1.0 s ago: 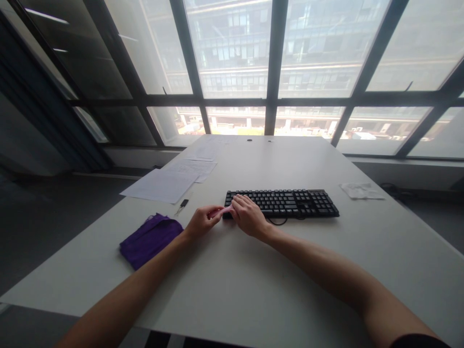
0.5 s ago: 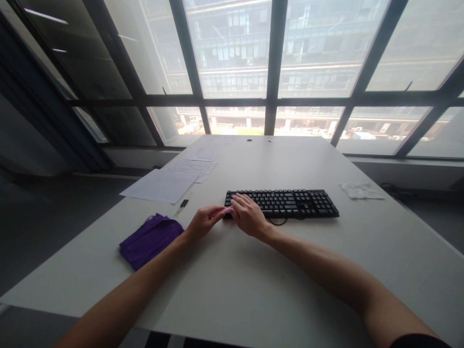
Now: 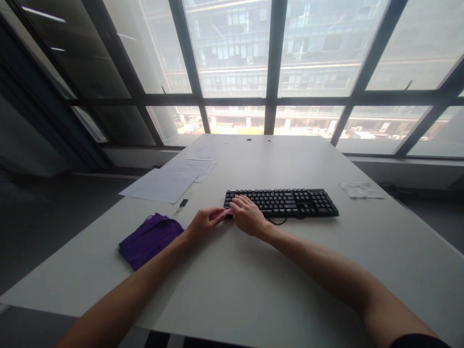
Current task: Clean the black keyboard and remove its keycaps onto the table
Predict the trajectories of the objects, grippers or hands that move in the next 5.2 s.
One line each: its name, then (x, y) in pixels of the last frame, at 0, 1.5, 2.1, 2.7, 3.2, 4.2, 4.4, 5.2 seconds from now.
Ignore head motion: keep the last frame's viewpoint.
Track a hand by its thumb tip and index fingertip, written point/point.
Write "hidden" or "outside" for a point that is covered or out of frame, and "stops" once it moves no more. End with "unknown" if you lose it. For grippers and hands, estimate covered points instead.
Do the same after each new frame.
pink spiral-head hairbrush: (228, 212) (229, 205) (232, 201) (235, 202) (235, 200) (239, 195) stops
left hand: (226, 216)/(227, 212) (223, 209)/(223, 206) (223, 210)/(224, 204) (224, 212)/(226, 208) (225, 212)/(227, 205) (229, 206)/(232, 200) stops
right hand: (233, 212)/(229, 208) (232, 208)/(231, 200) (240, 202)/(239, 195) (240, 200)/(240, 198) (240, 201)/(240, 192) (244, 196)/(244, 193) (244, 197)/(244, 194) (247, 194)/(247, 191)

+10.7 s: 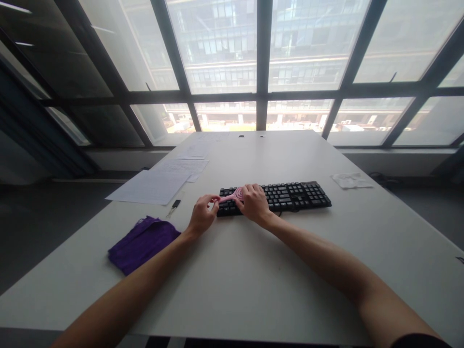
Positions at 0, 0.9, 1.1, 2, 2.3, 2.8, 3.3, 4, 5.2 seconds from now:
left hand: (218, 202)/(220, 200) (215, 202)/(219, 200) (216, 202)/(219, 199) (219, 202)/(220, 199) (220, 201)/(222, 198) (221, 202)/(223, 198) (221, 202)/(223, 199) (221, 202)/(223, 199) (232, 210)/(237, 205)
right hand: (235, 198)/(241, 193) (233, 199)/(241, 195) (234, 200)/(241, 195) (234, 199)/(241, 194) (234, 199)/(241, 194) (234, 199)/(241, 194) (234, 199)/(241, 194) (234, 199)/(241, 194) (247, 206)/(246, 200)

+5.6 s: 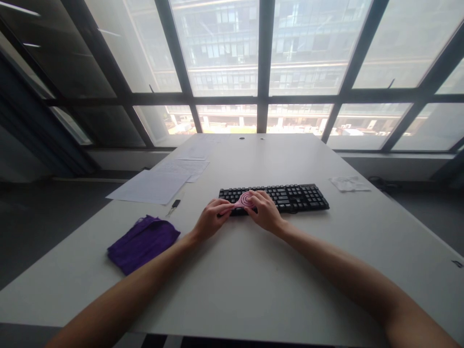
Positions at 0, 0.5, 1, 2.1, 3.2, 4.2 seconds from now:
pink spiral-head hairbrush: (241, 201) (244, 199) (244, 198) (245, 197) (245, 197) (247, 193)
right hand: (246, 208)/(245, 203) (251, 203)/(248, 199) (252, 202)/(249, 199) (253, 200)/(250, 197) (253, 199)/(249, 195) (257, 194)/(252, 193)

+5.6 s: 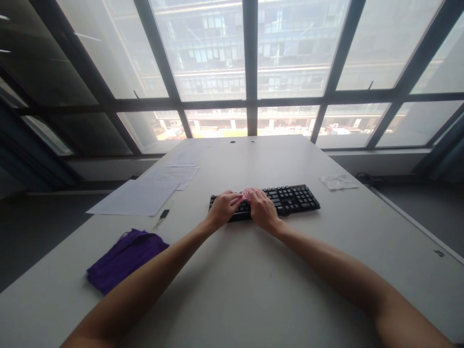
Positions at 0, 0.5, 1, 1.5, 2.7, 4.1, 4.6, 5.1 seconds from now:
left hand: (242, 200)/(245, 198) (243, 201)/(248, 201) (242, 205)/(249, 198) (241, 209)/(250, 202) (244, 209)/(250, 202) (245, 209)/(248, 208) stops

